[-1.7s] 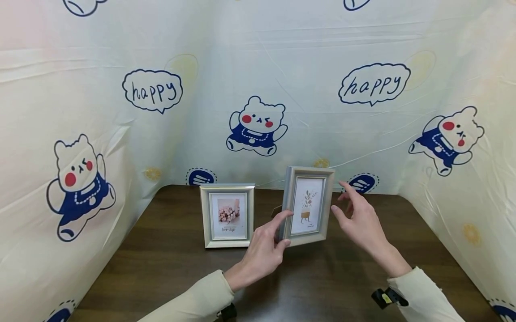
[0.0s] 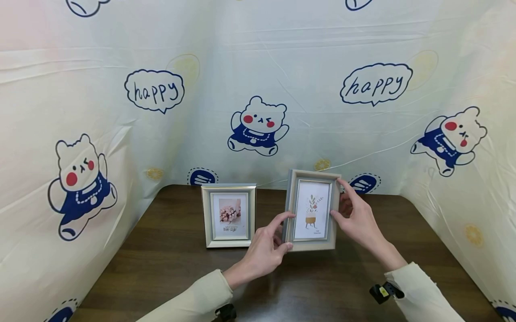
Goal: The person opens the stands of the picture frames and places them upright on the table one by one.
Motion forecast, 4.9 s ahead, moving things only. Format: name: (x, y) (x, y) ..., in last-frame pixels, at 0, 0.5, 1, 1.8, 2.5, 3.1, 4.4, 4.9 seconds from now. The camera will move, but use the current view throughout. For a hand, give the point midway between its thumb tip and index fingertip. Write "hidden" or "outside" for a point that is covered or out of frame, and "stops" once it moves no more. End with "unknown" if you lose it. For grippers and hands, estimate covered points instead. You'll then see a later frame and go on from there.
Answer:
gray picture frame with potted plant print: (313, 210) (312, 212) (311, 214) (311, 217) (310, 221) (308, 221) stops
left hand: (287, 231) (285, 232) (281, 229) (278, 229) (276, 230) (275, 229) (274, 226) (272, 225)
right hand: (328, 196) (328, 198) (328, 201) (326, 206) (324, 211) (322, 212) (325, 206) (324, 206)

